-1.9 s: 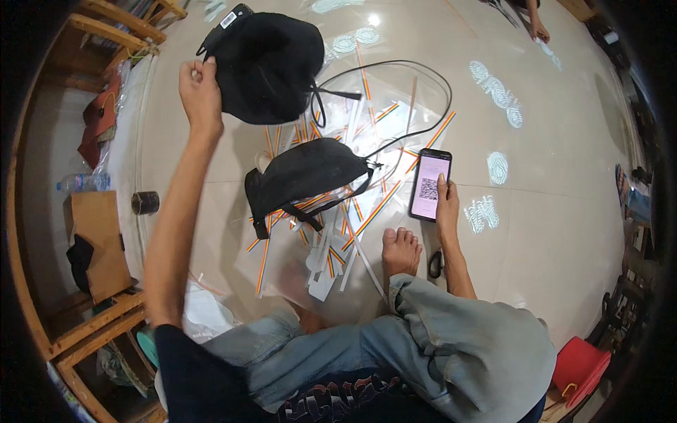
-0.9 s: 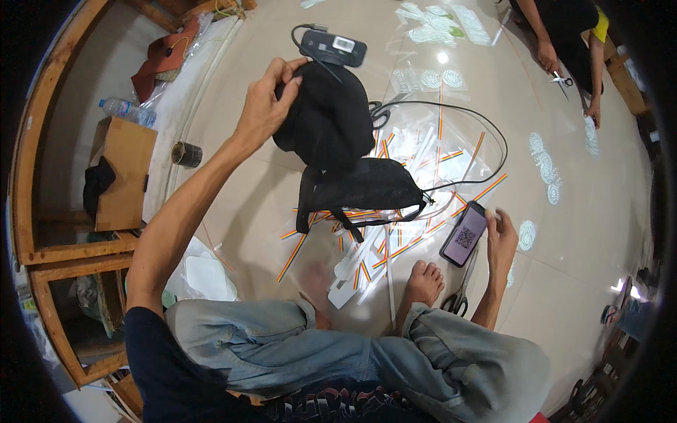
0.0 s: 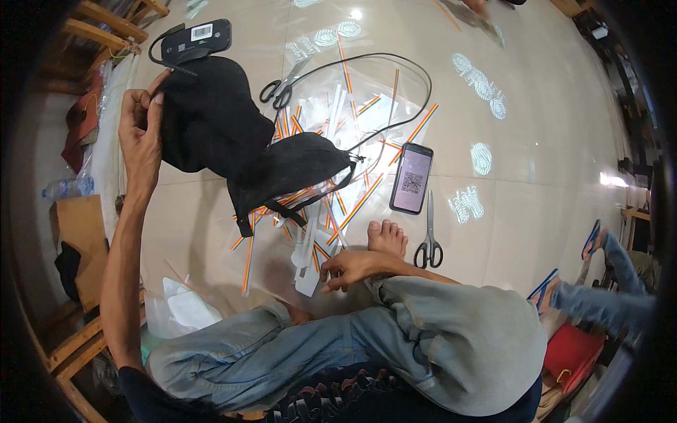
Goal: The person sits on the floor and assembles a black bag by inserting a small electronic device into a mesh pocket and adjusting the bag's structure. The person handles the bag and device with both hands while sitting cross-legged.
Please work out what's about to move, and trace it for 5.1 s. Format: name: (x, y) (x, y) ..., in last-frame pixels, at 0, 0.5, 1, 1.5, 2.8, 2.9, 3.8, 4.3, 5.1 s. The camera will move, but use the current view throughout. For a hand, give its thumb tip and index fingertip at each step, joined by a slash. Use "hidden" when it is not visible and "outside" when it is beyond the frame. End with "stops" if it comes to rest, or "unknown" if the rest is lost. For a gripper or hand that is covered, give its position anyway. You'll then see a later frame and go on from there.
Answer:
black cap with mounted device: (206, 104) (209, 102) (208, 103) (209, 106) (206, 105) (206, 105) (254, 143) (265, 158) (280, 177)
left hand: (158, 94)/(152, 108) (159, 92)/(151, 107) (158, 94)/(151, 108) (160, 95)/(154, 108) (170, 91)/(162, 102) (171, 91)/(162, 102) (214, 138)/(202, 139) (226, 158)/(213, 157) (233, 171)/(242, 160)
right hand: (326, 291)/(328, 283) (324, 290)/(328, 281) (322, 289)/(326, 279) (320, 287)/(323, 278) (340, 273)/(356, 268) (339, 273)/(355, 269) (327, 125)/(329, 73) (315, 134)/(294, 57) (324, 148)/(308, 58)

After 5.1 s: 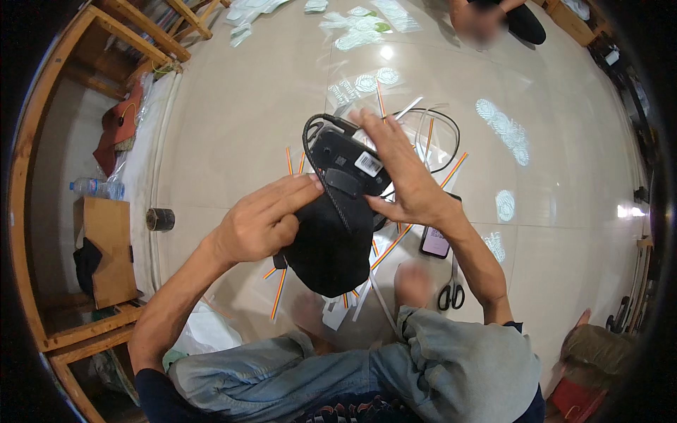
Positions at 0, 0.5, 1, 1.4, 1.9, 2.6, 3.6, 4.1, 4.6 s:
black cap with mounted device: (332, 220) (335, 229) (335, 233) (314, 213) (266, 174) (237, 155) (319, 220) (320, 230) (305, 216)
left hand: (288, 209)/(298, 201) (289, 220)/(299, 217) (290, 222)/(285, 228) (276, 199)/(268, 203) (223, 158)/(213, 168) (188, 139)/(179, 150) (282, 204)/(277, 207) (285, 214)/(279, 217) (261, 194)/(256, 198)
right hand: (370, 196)/(366, 116) (372, 210)/(373, 131) (372, 209)/(374, 131) (370, 201)/(378, 137) (386, 187)/(378, 179) (396, 200)/(391, 196) (359, 176)/(356, 165) (352, 183)/(353, 180) (380, 212)/(367, 212)

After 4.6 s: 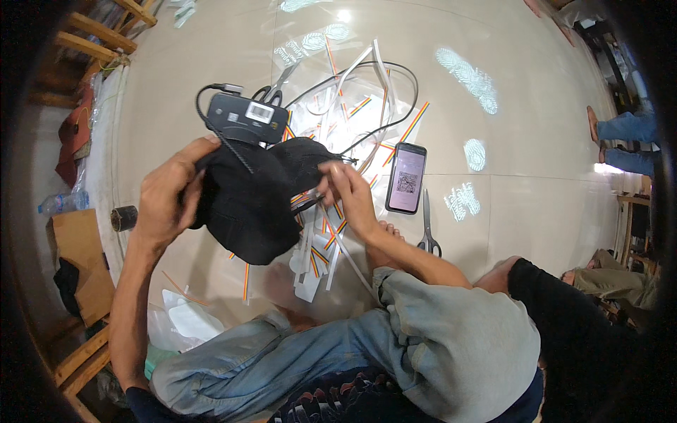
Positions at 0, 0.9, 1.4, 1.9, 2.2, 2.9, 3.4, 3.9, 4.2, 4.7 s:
black cap with mounted device: (248, 185) (228, 169) (228, 172) (229, 172) (229, 173) (229, 172) (229, 173) (229, 174) (239, 185) (264, 209)
left hand: (199, 169)/(193, 175) (171, 154)/(176, 149) (174, 155)/(184, 139) (175, 154)/(176, 154) (176, 153)/(172, 161) (177, 154)/(179, 152) (177, 154)/(172, 162) (176, 157)/(170, 167) (194, 171)/(188, 178) (227, 196)/(225, 197)
right hand: (335, 171)/(322, 172) (337, 220)/(339, 234) (340, 219)/(342, 234) (338, 220)/(340, 234) (338, 219)/(342, 236) (338, 220)/(343, 236) (338, 221)/(343, 236) (338, 220)/(338, 230) (329, 172)/(324, 160) (298, 153)/(293, 146)

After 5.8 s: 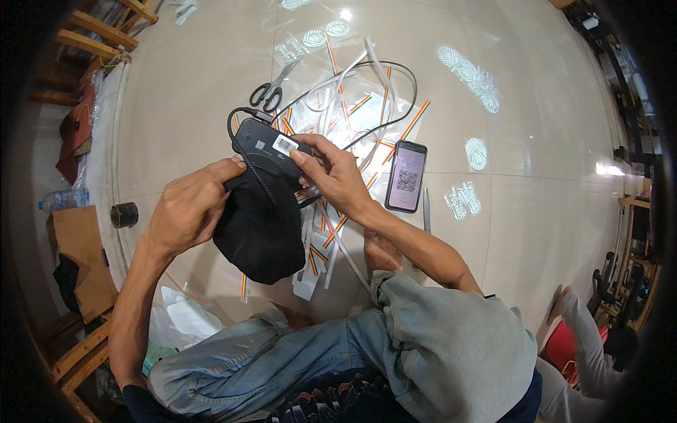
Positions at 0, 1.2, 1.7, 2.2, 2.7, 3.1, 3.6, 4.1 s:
black cap with mounted device: (261, 209) (261, 210) (262, 210) (261, 210) (236, 182) (202, 143) (225, 165) (222, 174)
black zippered bag: (307, 194) (307, 194) (307, 194) (307, 194) (307, 194) (289, 167) stops
left hand: (223, 193)/(218, 197) (223, 194)/(217, 198) (223, 196)/(225, 193) (222, 191)/(223, 189) (187, 160)/(184, 165) (163, 128)/(154, 136) (193, 148)/(189, 149) (192, 157)/(197, 149)
right hand: (295, 156)/(292, 144) (295, 157)/(293, 146) (296, 157)/(293, 146) (295, 158)/(293, 147) (344, 133)/(338, 128) (341, 161)/(340, 151) (340, 157)/(339, 153) (335, 149)/(334, 137)

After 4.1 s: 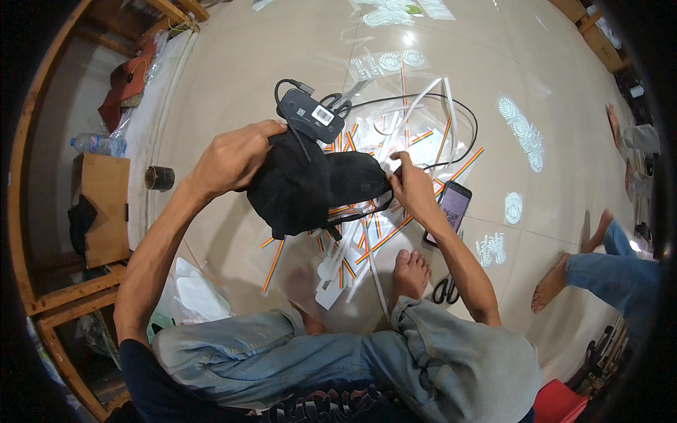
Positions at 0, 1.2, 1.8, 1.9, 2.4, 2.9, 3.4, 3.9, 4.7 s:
black cap with mounted device: (290, 171) (264, 153) (270, 152) (266, 155) (271, 155) (281, 158) (281, 158) (274, 158) (277, 169)
black zippered bag: (351, 180) (343, 183) stops
left hand: (263, 146)/(272, 140) (230, 124)/(244, 112) (237, 122)/(249, 111) (236, 123)/(246, 114) (238, 124)/(244, 120) (248, 124)/(245, 127) (251, 125)/(246, 127) (241, 128)/(237, 130) (244, 138)/(237, 141)
right hand: (392, 175)/(394, 163) (361, 215)/(361, 204) (364, 166)/(367, 165) (366, 166)/(370, 167) (373, 172)/(367, 164) (363, 176)/(362, 166) (363, 175)/(361, 168) (364, 171)/(369, 170) (372, 207)/(377, 183)

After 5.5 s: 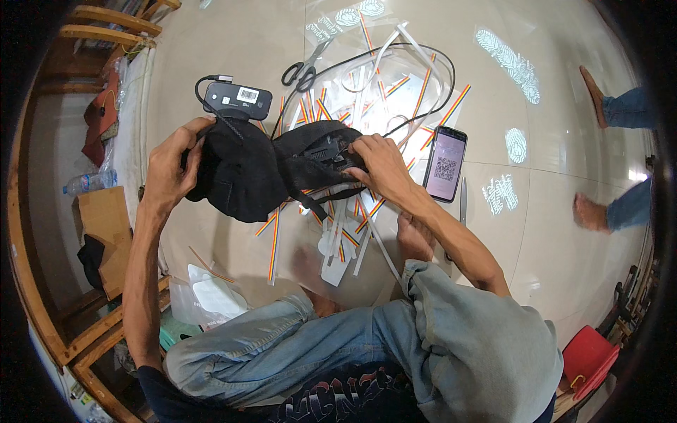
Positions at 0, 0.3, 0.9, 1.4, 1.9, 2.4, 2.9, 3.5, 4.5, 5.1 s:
black cap with mounted device: (238, 160) (239, 160) (242, 158) (244, 162) (247, 162) (279, 183) (300, 207) (304, 214) stops
black zippered bag: (315, 157) (317, 156) (320, 157) (321, 157) (321, 157) (339, 170) stops
left hand: (197, 140)/(190, 145) (197, 139)/(191, 144) (198, 138)/(192, 144) (201, 140)/(194, 146) (207, 143)/(200, 148) (244, 165)/(245, 160) (274, 202)/(268, 199) stops
right hand: (351, 172)/(354, 151) (355, 168)/(361, 153) (333, 189)/(347, 165) (340, 184)/(347, 166) (344, 179)/(351, 163) (310, 131)/(313, 118) (298, 147)/(315, 135) (302, 154)/(309, 128) stops

